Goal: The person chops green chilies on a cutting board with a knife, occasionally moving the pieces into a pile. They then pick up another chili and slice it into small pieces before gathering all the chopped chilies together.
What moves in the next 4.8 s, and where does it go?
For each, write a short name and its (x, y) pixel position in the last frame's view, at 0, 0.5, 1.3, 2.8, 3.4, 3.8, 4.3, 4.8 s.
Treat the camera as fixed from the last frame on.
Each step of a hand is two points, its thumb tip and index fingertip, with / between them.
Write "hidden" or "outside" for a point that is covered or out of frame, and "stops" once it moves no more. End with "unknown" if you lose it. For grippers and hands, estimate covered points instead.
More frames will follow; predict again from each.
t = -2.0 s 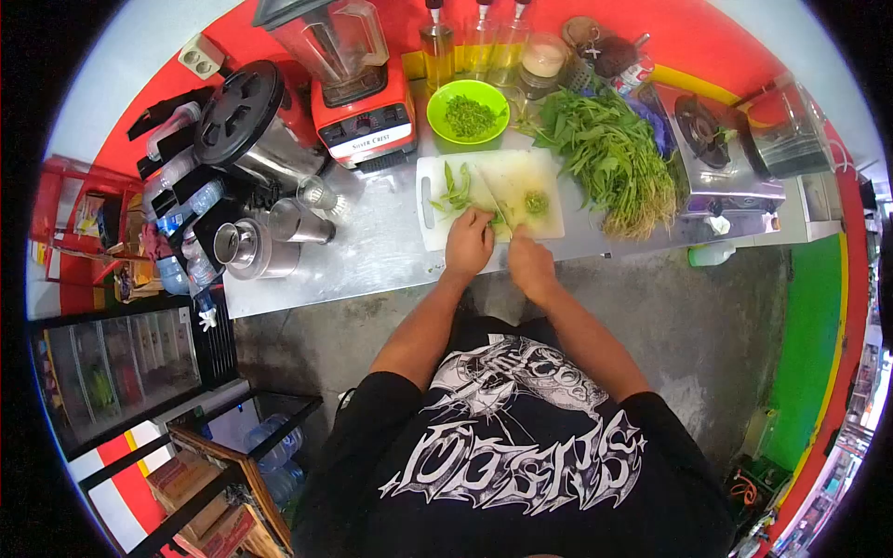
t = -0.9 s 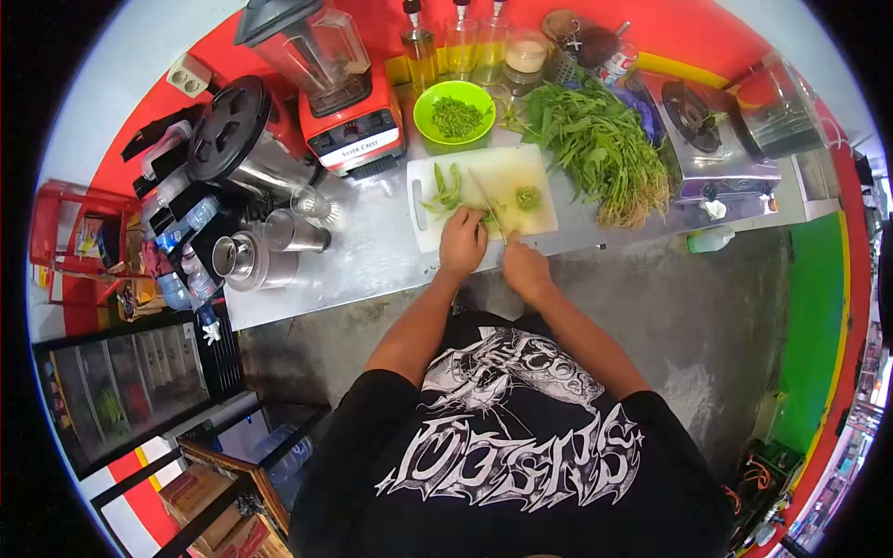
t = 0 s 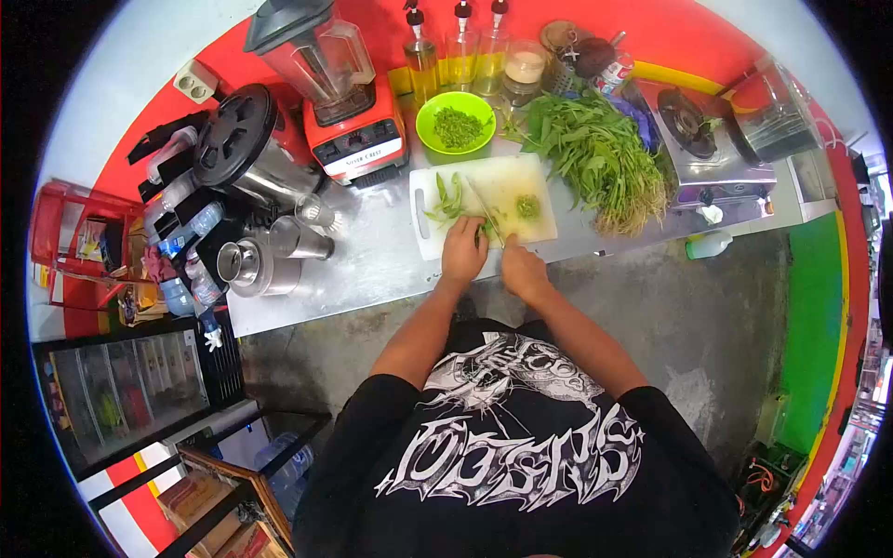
kitchen knife: (490, 215) (489, 216) (488, 221) (483, 223) (484, 223) (483, 225) (517, 217) (520, 217)
right hand: (511, 258)/(516, 244) (507, 255)/(511, 243) (510, 255)/(514, 245) (507, 256)/(509, 249) (504, 259)/(507, 250) (502, 267)/(506, 249) (525, 251)/(534, 241) (531, 251)/(537, 241)

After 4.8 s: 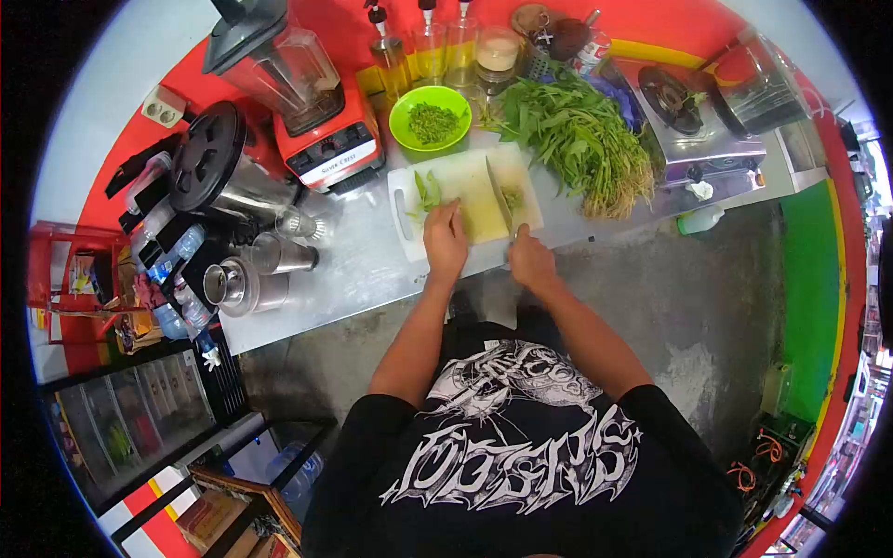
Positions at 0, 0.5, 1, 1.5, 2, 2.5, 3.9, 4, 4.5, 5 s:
kitchen knife: (504, 209) (487, 216) (493, 213) (484, 217) (483, 219) (479, 218) (471, 217) stops
green chili: (453, 204) (471, 219) (474, 222) (476, 220) (475, 223) (475, 223) (466, 227) stops
left hand: (459, 211)/(459, 204) (473, 225)/(473, 216) (476, 227)/(475, 220) (476, 226)/(478, 218) (475, 225)/(476, 220) (471, 222)/(471, 218) (465, 234)/(464, 226) (463, 237)/(464, 229) (462, 236)/(461, 227) (461, 233)/(458, 221)
right hand: (518, 243)/(524, 231) (494, 241)/(505, 241) (501, 239)/(510, 238) (492, 242)/(506, 242) (491, 250)/(503, 245) (485, 243)/(498, 242) (483, 243)/(492, 240) (483, 245)/(491, 240) (475, 247)/(484, 245) (479, 247)/(484, 248)

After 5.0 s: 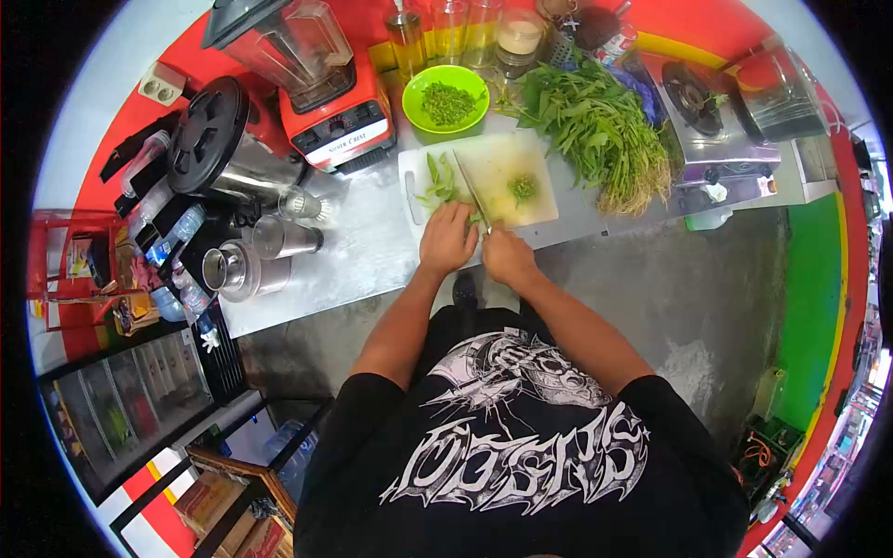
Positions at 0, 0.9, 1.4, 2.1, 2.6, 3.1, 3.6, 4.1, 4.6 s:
kitchen knife: (477, 204) (478, 205) (474, 203) (474, 206) (509, 196) (490, 205) stops
right hand: (492, 236)/(496, 236) (493, 239)/(498, 240) (493, 235)/(498, 233) (495, 241)/(498, 239) (515, 231)/(526, 225) (500, 235)/(513, 230) (502, 232)/(509, 228) stops

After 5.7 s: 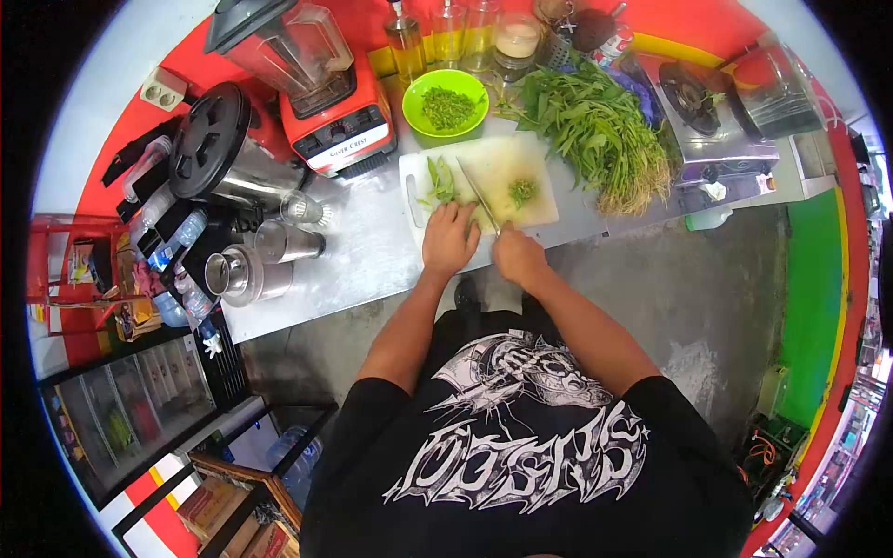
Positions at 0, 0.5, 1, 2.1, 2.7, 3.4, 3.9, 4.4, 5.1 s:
kitchen knife: (487, 208) (484, 204) (480, 198) (509, 208) (525, 200) (529, 207) (526, 204) (515, 197) (501, 201)
green chili: hidden hidden hidden (428, 197) (431, 200) (485, 215) stops
left hand: (475, 220)/(473, 201) (476, 221)/(475, 200) (476, 220)/(472, 201) (427, 202)/(419, 191) (438, 190)/(432, 183) (483, 222)/(481, 213) (487, 212)/(483, 200) (495, 214)/(493, 209) (488, 211)/(476, 206)
right hand: (503, 238)/(508, 234) (500, 234)/(505, 229) (494, 230)/(501, 226) (524, 238)/(534, 234) (532, 227)/(539, 232) (539, 232)/(539, 233) (534, 228)/(541, 232) (525, 223)/(536, 224) (519, 242)/(521, 228)

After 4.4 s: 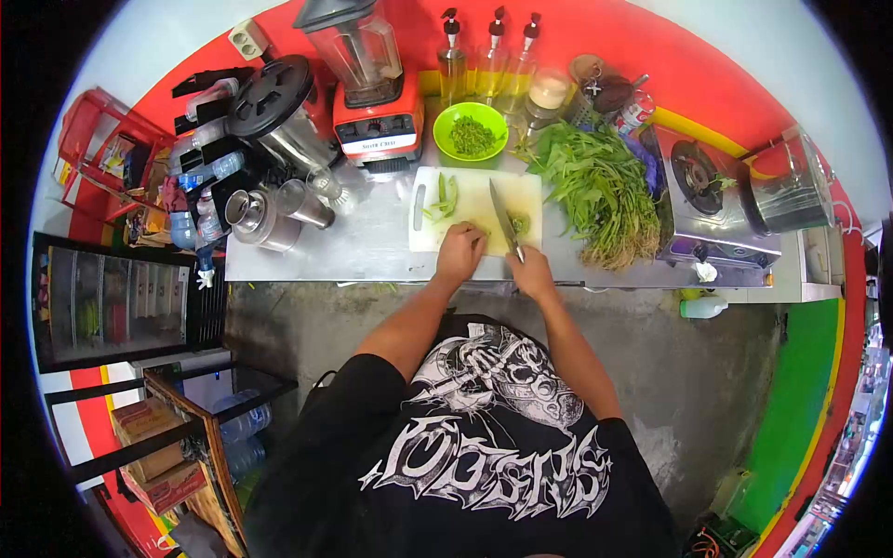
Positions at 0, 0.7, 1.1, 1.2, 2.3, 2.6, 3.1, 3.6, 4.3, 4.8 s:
kitchen knife: (507, 227) (493, 227) (490, 223) (492, 221) (487, 222) (487, 225) (484, 223) (483, 225) (481, 220) (476, 219)
right hand: (509, 252)/(519, 256) (498, 267)/(505, 256) (492, 256)/(501, 250) (494, 251)/(505, 248) (486, 252)/(499, 251) (491, 257)/(501, 251) (489, 258)/(497, 251) (489, 259)/(498, 256) (492, 261)/(500, 248) (485, 260)/(491, 250)

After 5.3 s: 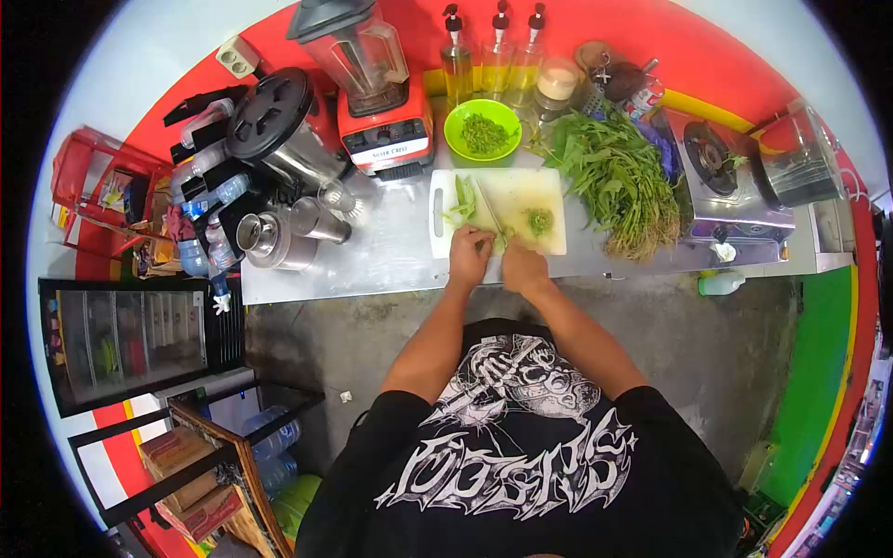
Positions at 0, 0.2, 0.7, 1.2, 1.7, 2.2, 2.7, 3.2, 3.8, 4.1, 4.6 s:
kitchen knife: (497, 222) (497, 224) (497, 228) (496, 225) (496, 229) (495, 232) (494, 230) (491, 227) (528, 222) (517, 222) (519, 225)
left hand: (488, 239)/(492, 231) (488, 239)/(491, 231) (489, 241)/(491, 234) (489, 236)/(489, 234) (488, 237)/(486, 234) (488, 236)/(488, 233) (488, 236)/(488, 232) (486, 237)/(486, 233) (508, 231)/(507, 226) stops
right hand: (512, 264)/(518, 250) (512, 262)/(516, 249) (511, 267)/(517, 252) (512, 266)/(516, 252) (513, 265)/(515, 252) (510, 268)/(515, 256) (509, 267)/(514, 252) (505, 263)/(511, 252) (530, 250)/(540, 244) (521, 245)/(530, 242) (528, 251)/(535, 249)

